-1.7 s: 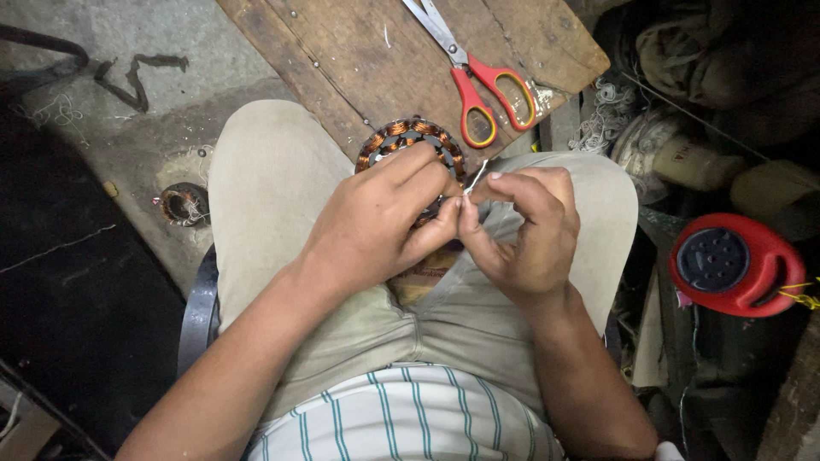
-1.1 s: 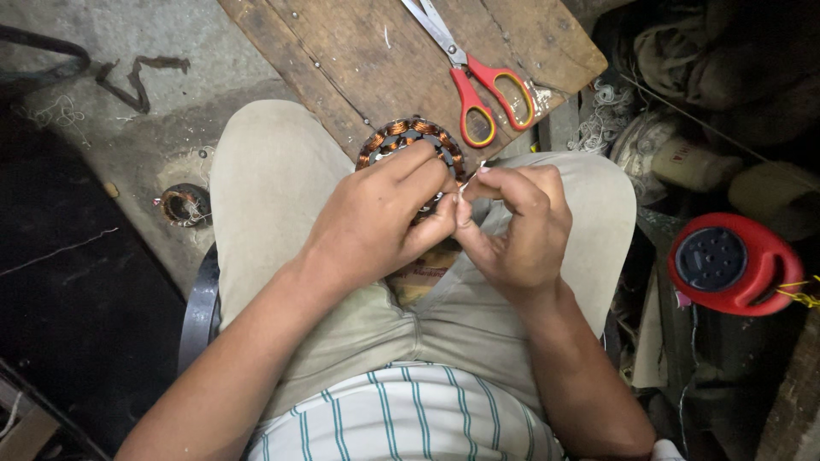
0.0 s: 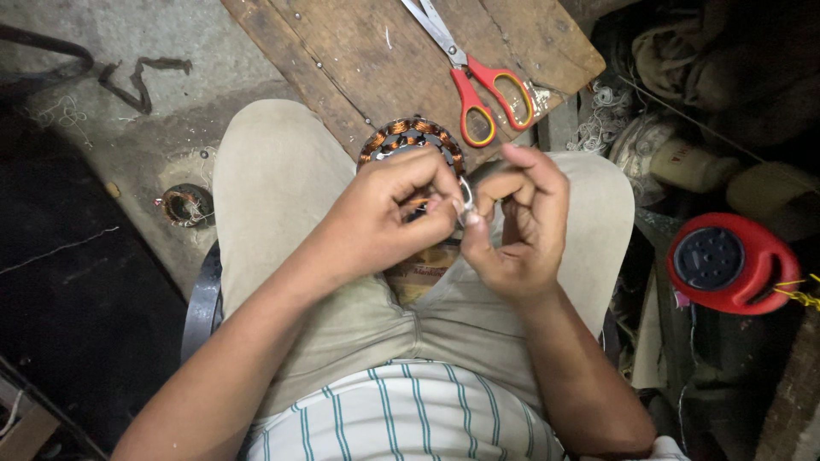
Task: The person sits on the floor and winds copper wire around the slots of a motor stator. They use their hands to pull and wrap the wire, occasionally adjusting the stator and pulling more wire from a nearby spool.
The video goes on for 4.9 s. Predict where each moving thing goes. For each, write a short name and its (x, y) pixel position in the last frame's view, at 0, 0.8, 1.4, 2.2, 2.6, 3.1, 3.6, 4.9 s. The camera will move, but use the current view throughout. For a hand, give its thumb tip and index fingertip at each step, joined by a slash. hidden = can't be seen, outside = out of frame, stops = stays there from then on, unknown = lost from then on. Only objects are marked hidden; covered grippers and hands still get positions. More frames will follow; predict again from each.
short white string: (466, 197) (458, 180) (456, 194) (450, 181) (461, 175) (463, 180) (477, 178) (471, 179)
left hand: (453, 210)/(447, 203) (457, 207)/(439, 193) (454, 211)/(440, 202) (443, 200)/(440, 197) (451, 198)/(450, 183) (446, 203)/(450, 189) (449, 197)/(448, 185) (452, 204)/(438, 193)
right hand: (470, 212)/(520, 155) (466, 196)/(511, 173) (457, 200)/(487, 191) (474, 198)/(526, 139) (484, 188)/(483, 152) (467, 193)/(483, 183) (462, 200)/(488, 199) (462, 189)/(501, 185)

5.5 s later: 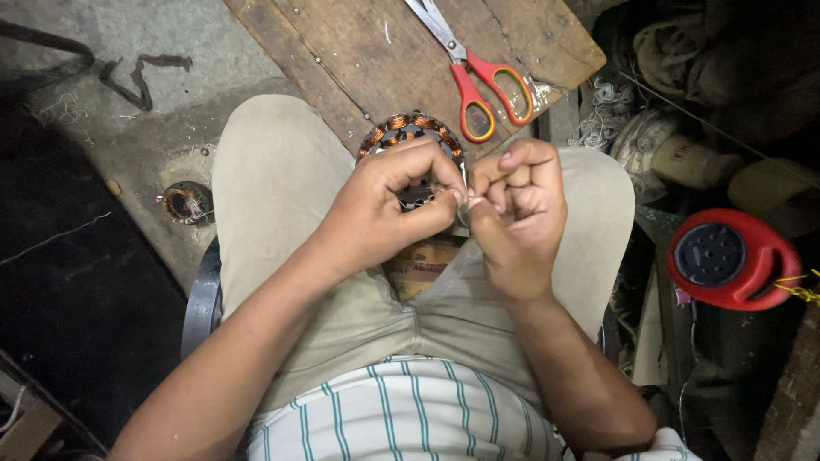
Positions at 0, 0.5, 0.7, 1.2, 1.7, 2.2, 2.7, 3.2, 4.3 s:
short white string: (465, 181) (459, 171) (454, 165) (458, 174) (459, 174) (453, 166) (452, 172) (457, 176) (453, 162)
left hand: (455, 203)/(452, 197) (447, 194)/(432, 188) (449, 192)/(430, 183) (454, 201)/(435, 188) (456, 199)/(438, 188) (442, 194)/(428, 186) (448, 197)/(425, 192) (450, 200)/(426, 191) (434, 188)/(416, 178)
right hand: (470, 202)/(505, 171) (491, 185)/(546, 166) (473, 186)/(514, 183) (461, 187)/(490, 172) (453, 186)/(488, 141) (467, 184)/(507, 142) (457, 187)/(489, 155) (450, 191)/(475, 147) (473, 200)/(558, 127)

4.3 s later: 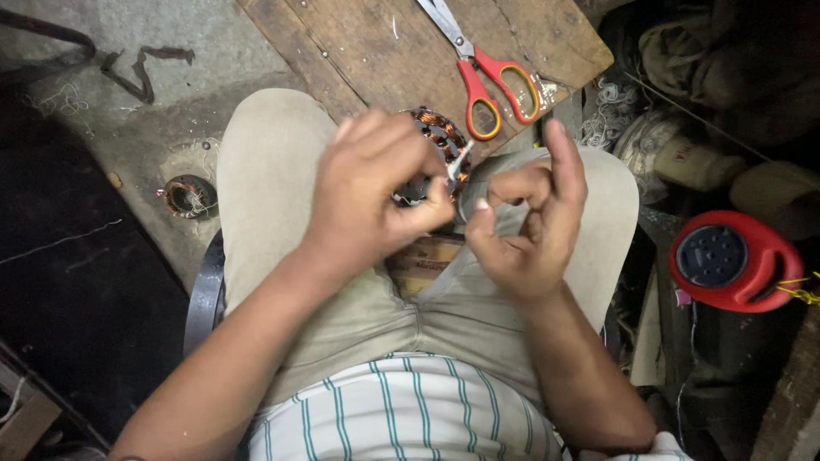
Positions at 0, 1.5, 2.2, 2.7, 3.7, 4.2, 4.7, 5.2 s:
short white string: (459, 161) (460, 190) (470, 170) (466, 168) (472, 164) (473, 173) (466, 190) (457, 155)
left hand: (439, 187)/(422, 176) (456, 200)/(438, 192) (454, 193)/(439, 190) (457, 194)/(440, 183) (455, 190)/(435, 180) (464, 202)/(434, 189) (456, 199)/(453, 200) (445, 173)/(434, 167)
right hand: (478, 200)/(565, 127) (456, 197)/(523, 135) (479, 194)/(580, 128) (470, 184)/(539, 154) (470, 187)/(540, 152) (463, 184)/(520, 140) (461, 207)/(518, 141) (470, 184)/(544, 145)

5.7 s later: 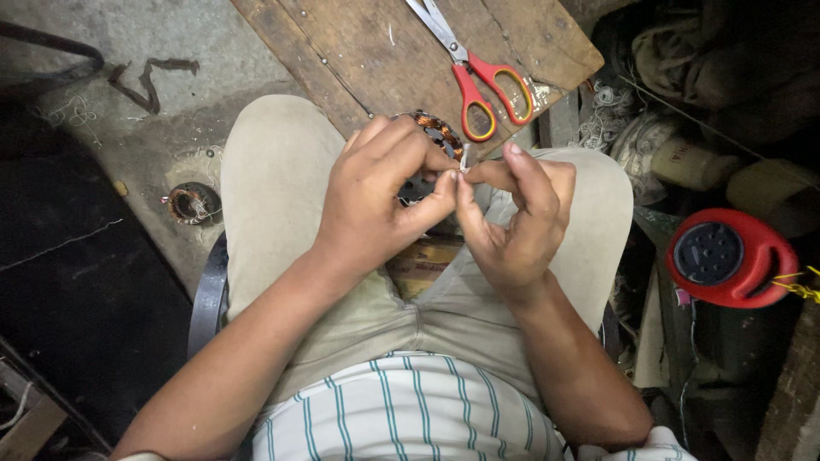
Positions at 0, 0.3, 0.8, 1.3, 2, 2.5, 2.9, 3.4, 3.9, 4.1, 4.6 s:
left hand: (452, 184)/(436, 173) (455, 188)/(438, 176) (452, 190)/(436, 181) (440, 166)/(437, 156) (455, 178)/(438, 170) (442, 167)/(434, 164) (444, 166)/(435, 158) (441, 161)/(432, 153) (449, 172)/(433, 165) (447, 172)/(434, 160) (451, 165)/(441, 156)
right hand: (462, 174)/(511, 151) (455, 176)/(501, 143) (452, 191)/(514, 126) (471, 176)/(533, 135) (455, 168)/(497, 134) (470, 172)/(534, 114) (462, 168)/(495, 139) (473, 172)/(543, 123) (459, 173)/(498, 144) (461, 180)/(510, 128) (465, 170)/(512, 131)

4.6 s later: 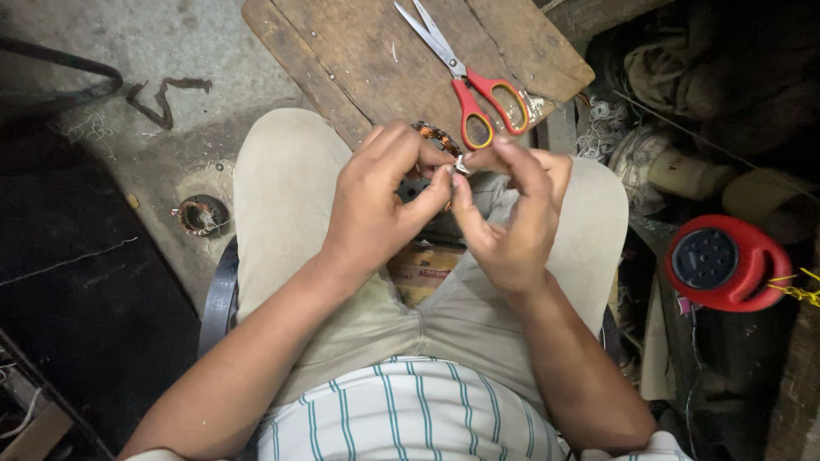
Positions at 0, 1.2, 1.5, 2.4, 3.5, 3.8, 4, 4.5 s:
short white string: (461, 165) (467, 163) (543, 65) stops
left hand: (446, 173)/(437, 165) (432, 154)/(441, 148) (423, 155)/(436, 152) (437, 169)/(436, 165) (436, 173)/(430, 162) (431, 173)/(421, 168) (428, 171)/(419, 169) (426, 167)/(427, 168)
right hand: (459, 179)/(501, 140) (478, 172)/(469, 135) (512, 144)/(543, 100) (453, 168)/(455, 159) (452, 172)/(452, 161) (448, 176)/(448, 165) stops

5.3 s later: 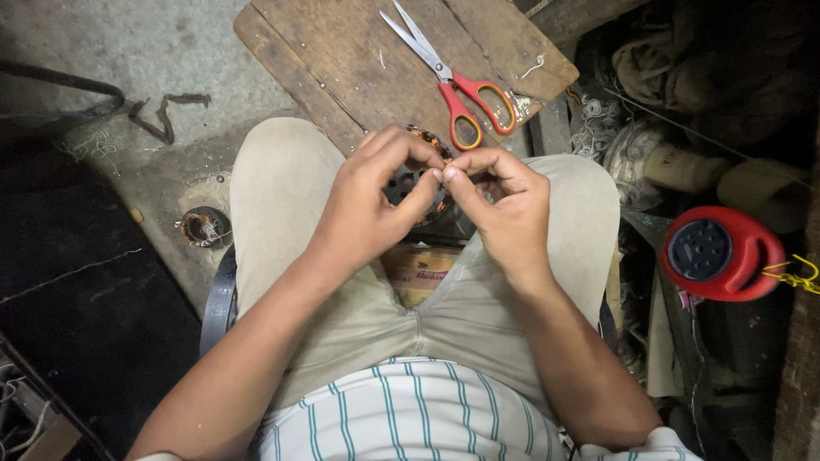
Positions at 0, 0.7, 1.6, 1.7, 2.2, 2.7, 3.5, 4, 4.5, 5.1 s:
left hand: (434, 177)/(429, 166) (435, 179)/(420, 169) (430, 164)/(408, 155) (429, 170)/(406, 160) (432, 171)/(407, 158) (438, 192)/(429, 182) (433, 177)/(410, 167) (431, 171)/(414, 155) (436, 198)/(433, 187) (435, 184)/(434, 170)
right hand: (450, 175)/(453, 169) (441, 182)/(447, 173) (449, 175)/(449, 167) (449, 174)/(452, 162) (458, 168)/(454, 160) (461, 169)/(455, 167) (453, 180)/(465, 173) (450, 171)/(451, 164) (476, 163)/(482, 164) (502, 150)/(512, 154)

